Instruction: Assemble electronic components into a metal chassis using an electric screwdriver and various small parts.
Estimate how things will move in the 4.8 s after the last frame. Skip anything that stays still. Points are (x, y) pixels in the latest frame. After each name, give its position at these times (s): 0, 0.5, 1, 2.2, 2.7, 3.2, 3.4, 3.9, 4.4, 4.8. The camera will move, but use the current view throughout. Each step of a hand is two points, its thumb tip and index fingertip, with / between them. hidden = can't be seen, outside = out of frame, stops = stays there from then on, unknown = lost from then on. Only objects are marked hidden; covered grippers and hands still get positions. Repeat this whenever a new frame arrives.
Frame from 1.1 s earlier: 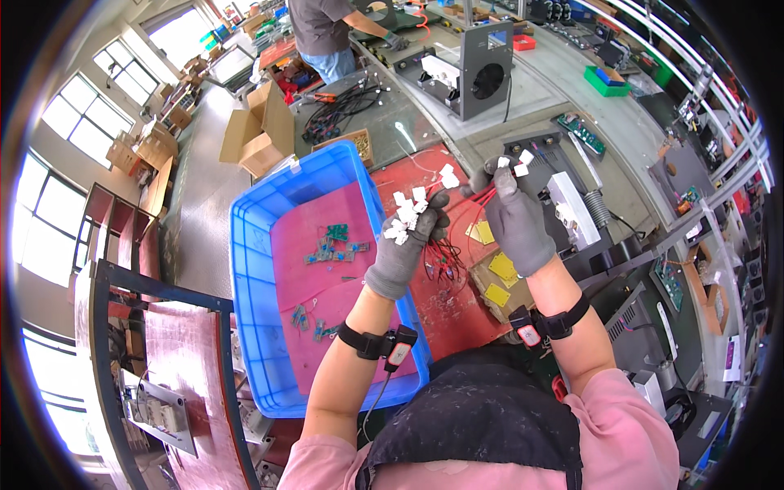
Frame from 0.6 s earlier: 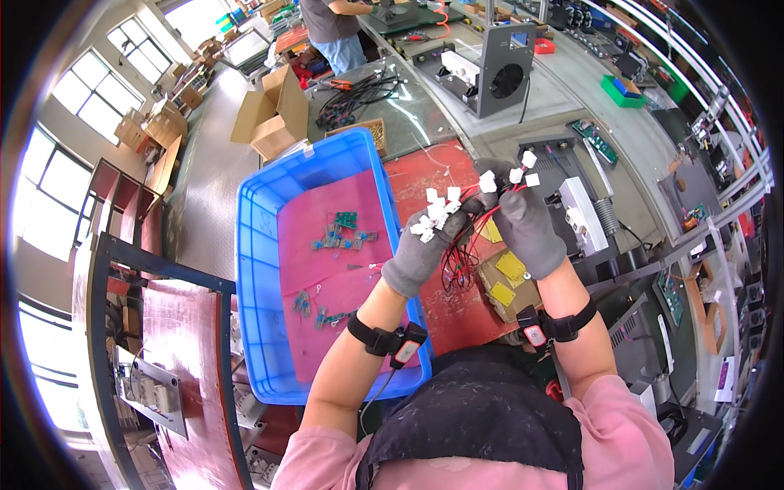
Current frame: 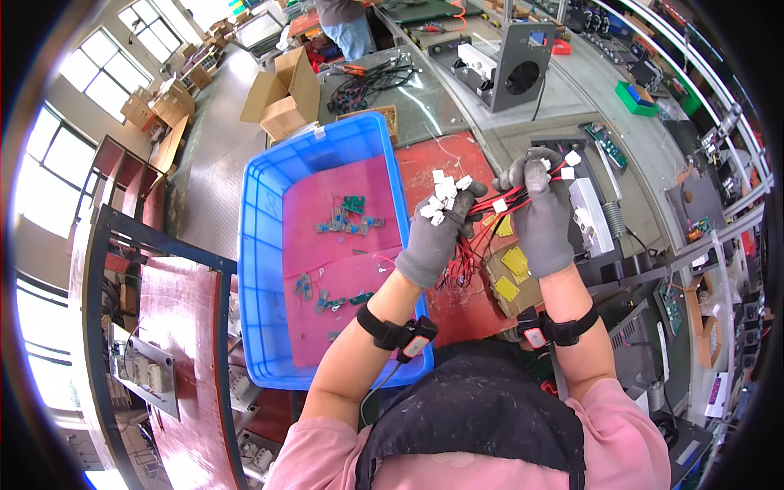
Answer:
bundle of red and black wires with white connectors: (475, 223) (482, 214) (480, 221) (468, 239) (508, 183) (453, 105) (449, 155) (452, 294) (477, 365) (477, 365)
left hand: (467, 195)/(480, 194) (473, 207)/(475, 195) (475, 216)/(480, 201) (475, 209)/(476, 215) (518, 206)/(522, 209) (519, 130)/(507, 116) (482, 214)/(474, 190) (487, 327)/(474, 309) (455, 483)/(449, 472) outside
right hand: (536, 166)/(527, 158) (482, 199)/(479, 176) (487, 199)/(469, 188) (481, 220)/(458, 206) (510, 173)/(514, 153) (507, 95)/(514, 74) (484, 217)/(483, 191) (502, 285)/(481, 272) (468, 432)/(447, 427) outside/(441, 489)

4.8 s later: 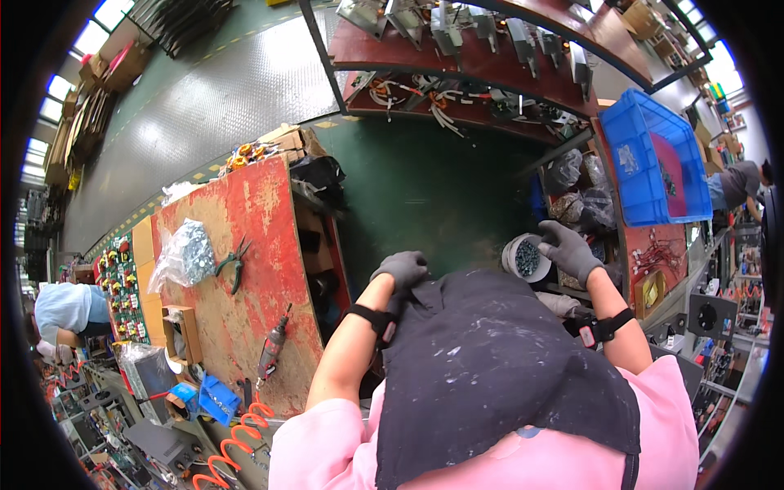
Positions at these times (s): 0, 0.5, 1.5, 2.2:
left hand: (425, 269)/(423, 260) (381, 290)/(380, 286) (377, 314)/(370, 309) (381, 310)/(373, 306)
right hand: (545, 246)/(545, 222) (549, 261)/(557, 246) (532, 291)/(536, 282) unknown

